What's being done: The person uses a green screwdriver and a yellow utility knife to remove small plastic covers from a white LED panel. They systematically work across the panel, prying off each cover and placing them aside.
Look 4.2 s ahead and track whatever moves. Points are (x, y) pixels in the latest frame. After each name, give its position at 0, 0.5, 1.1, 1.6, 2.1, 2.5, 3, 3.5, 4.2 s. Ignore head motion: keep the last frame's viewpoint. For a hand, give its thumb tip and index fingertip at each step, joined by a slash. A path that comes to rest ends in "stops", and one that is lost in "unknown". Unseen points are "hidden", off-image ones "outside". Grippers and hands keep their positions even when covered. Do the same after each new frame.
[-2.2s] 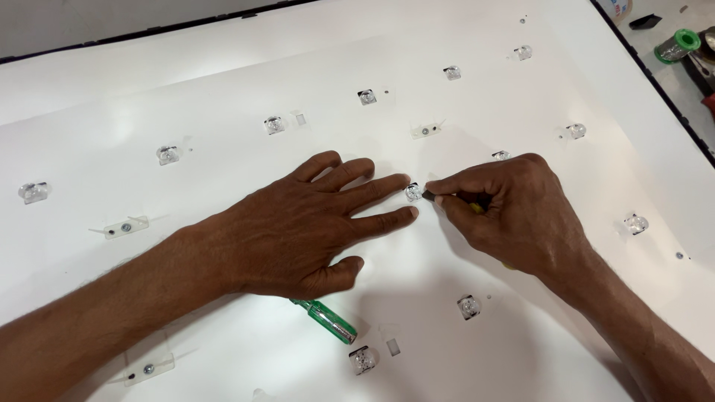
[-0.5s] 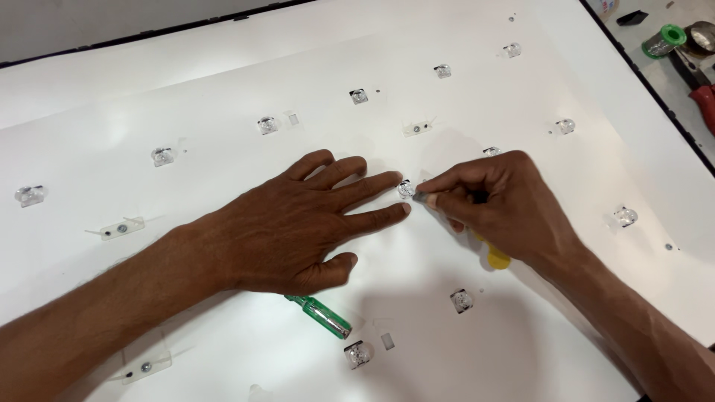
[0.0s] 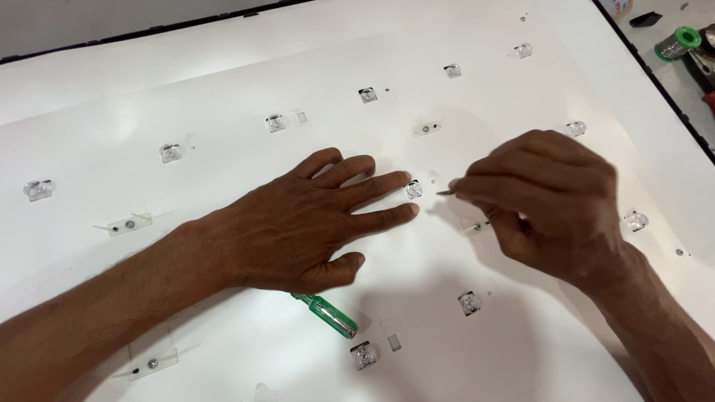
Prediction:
yellow utility knife: (449, 193) (415, 205) (414, 207) (417, 211) (412, 205) (411, 205) (415, 205) (483, 202) (444, 213)
left hand: (357, 256)/(407, 210) (358, 257)/(405, 213) (357, 255)/(405, 218) (357, 256)/(405, 218) (359, 258)/(406, 218) (360, 257)/(406, 218) (359, 255)/(405, 218) (365, 267)/(406, 221) (359, 273)/(383, 231)
right hand: (478, 181)/(464, 189) (423, 214)/(430, 212) (439, 211)/(424, 208) (430, 212)/(430, 215) (425, 208)/(427, 209) (431, 209)/(427, 212) (435, 212)/(426, 207) (448, 189)/(440, 181) (413, 195)/(415, 195)

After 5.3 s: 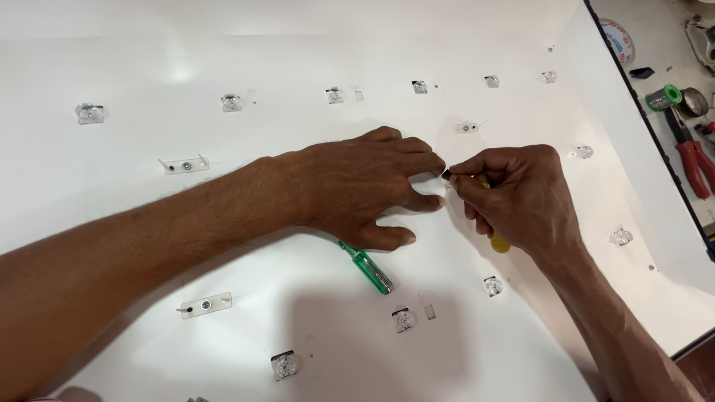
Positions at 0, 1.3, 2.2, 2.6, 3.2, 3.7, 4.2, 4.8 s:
yellow utility knife: (484, 190) (488, 198) (515, 187) (506, 189) (444, 172) (443, 172) (444, 173) (507, 160)
right hand: (457, 176)/(453, 181) (465, 189)/(457, 187) (483, 171)/(476, 163) (478, 183)/(471, 169) (455, 163)/(451, 162) (465, 161)/(451, 165) (466, 159)/(450, 162) (475, 158)/(477, 146)

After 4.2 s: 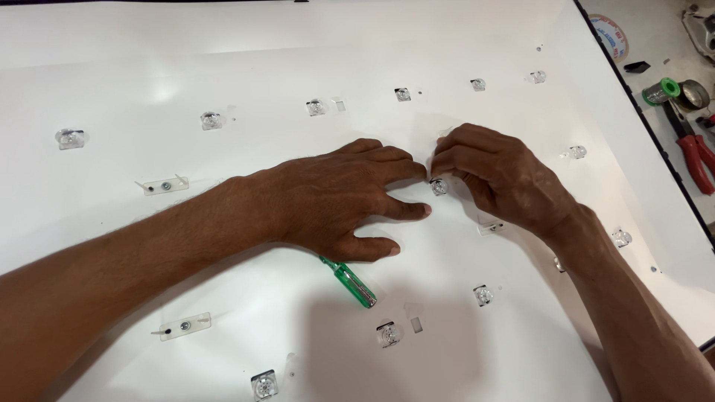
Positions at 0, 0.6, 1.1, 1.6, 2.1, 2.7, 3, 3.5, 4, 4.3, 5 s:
yellow utility knife: (431, 179) (492, 164) (493, 199) (493, 210) (500, 217) stops
green screwdriver: (349, 279) (349, 279) (349, 279) (349, 279) (349, 279) (455, 252) (489, 212) (485, 247) (493, 259) (493, 262) (498, 245)
left hand: (392, 252)/(418, 217) (393, 254)/(419, 217) (401, 250)/(436, 211) (399, 251)/(436, 210) (415, 209)/(438, 143) (404, 208)/(432, 163) (404, 208)/(434, 165) (406, 221)/(433, 198) (409, 224)/(433, 195) (407, 225)/(433, 193) (407, 223)/(434, 210)
right hand: (454, 164)/(437, 167) (460, 163)/(462, 151) (473, 186)/(474, 183) (473, 203)/(467, 194) (388, 274)/(395, 247) (470, 247)/(468, 232) (513, 225)/(509, 205) (454, 249)/(460, 229) (467, 252)/(466, 234) (471, 262)/(469, 243) (473, 240)/(480, 226)

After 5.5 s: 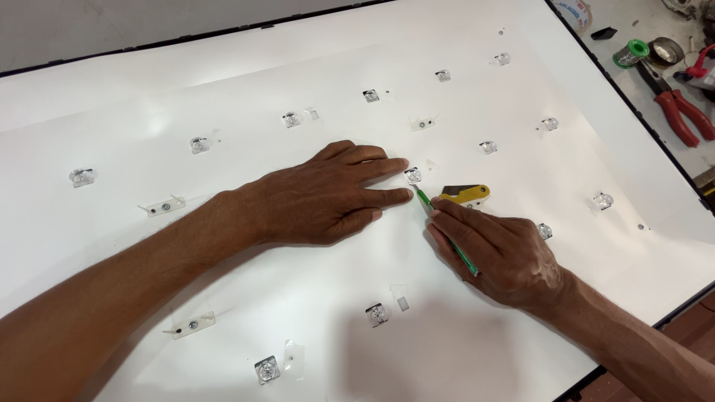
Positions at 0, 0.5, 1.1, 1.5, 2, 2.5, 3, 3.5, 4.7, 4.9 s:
green screwdriver: (446, 229) (445, 230) (432, 200) (445, 230) (424, 205) (419, 194) (416, 193) (420, 193) (513, 179) (498, 158)
left hand: (379, 213)/(406, 200) (380, 214)/(406, 200) (382, 214)/(404, 197) (380, 215)/(402, 200) (381, 215)/(402, 200) (380, 215)/(404, 201) (379, 216)/(403, 201) (379, 216)/(405, 201) (410, 185)/(410, 183) (394, 185)/(396, 183)
right hand: (432, 233)/(436, 217) (429, 233)/(435, 214) (430, 235)/(434, 212) (426, 233)/(432, 214) (420, 227)/(425, 207) (424, 230)/(425, 206) (437, 228)/(426, 211) (442, 225)/(427, 210) (483, 188)/(465, 173) (460, 192)/(449, 175)

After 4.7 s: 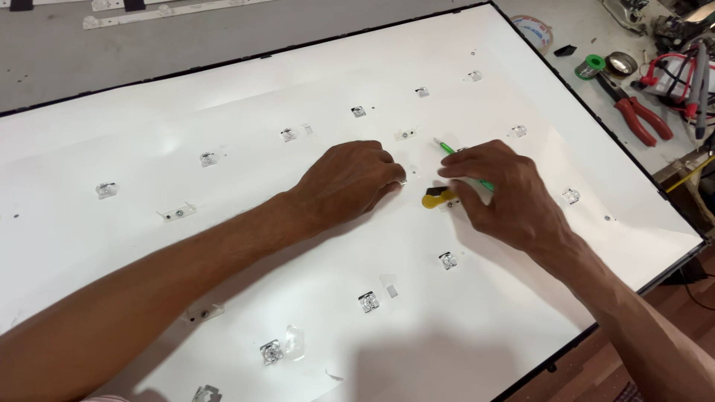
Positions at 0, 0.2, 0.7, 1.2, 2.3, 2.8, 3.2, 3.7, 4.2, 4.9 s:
yellow utility knife: (439, 197) (439, 197) (442, 195) (445, 171) (435, 170) (431, 169) (439, 179) (434, 183) (430, 185) (427, 183)
green screwdriver: (464, 164) (450, 147) stops
left hand: (396, 186)/(396, 184) (382, 187)/(384, 186) (395, 174)/(387, 174) (403, 172)/(402, 164) (411, 161)/(407, 166) (419, 163)/(410, 172) (390, 185)/(390, 184) (402, 180)/(391, 183) stops
right hand: (461, 185)/(444, 173) (441, 190)/(431, 175) (438, 201)/(433, 193) (449, 158)/(440, 148) (422, 198)/(431, 154) (441, 182)/(438, 162) (447, 185)/(434, 180) (438, 188)/(425, 182) (438, 190)/(419, 183) (436, 187)/(418, 189)

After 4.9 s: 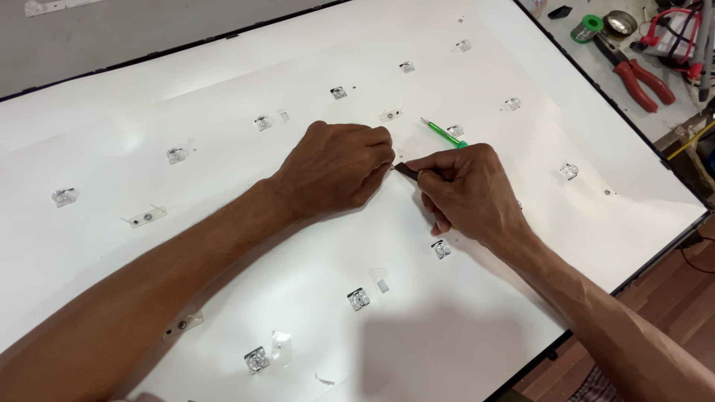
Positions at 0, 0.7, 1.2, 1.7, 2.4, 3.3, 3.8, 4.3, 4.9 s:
yellow utility knife: (411, 173) (409, 171) (405, 170) (404, 168) (414, 153) (429, 160) (407, 196) (397, 203) (396, 206)
left hand: (384, 164)/(370, 173) (385, 163)/(382, 164) (382, 163)/(380, 166) (380, 162)/(379, 165) (371, 156)/(369, 156) (361, 155)/(356, 159) stops
right hand: (423, 175)/(405, 178) (438, 178)/(424, 165) (434, 175)/(424, 166) (428, 172)/(421, 163) (439, 149)/(430, 153) (415, 144)/(412, 141) (395, 165)/(396, 166) (391, 177)/(386, 173) (382, 176)/(382, 179)

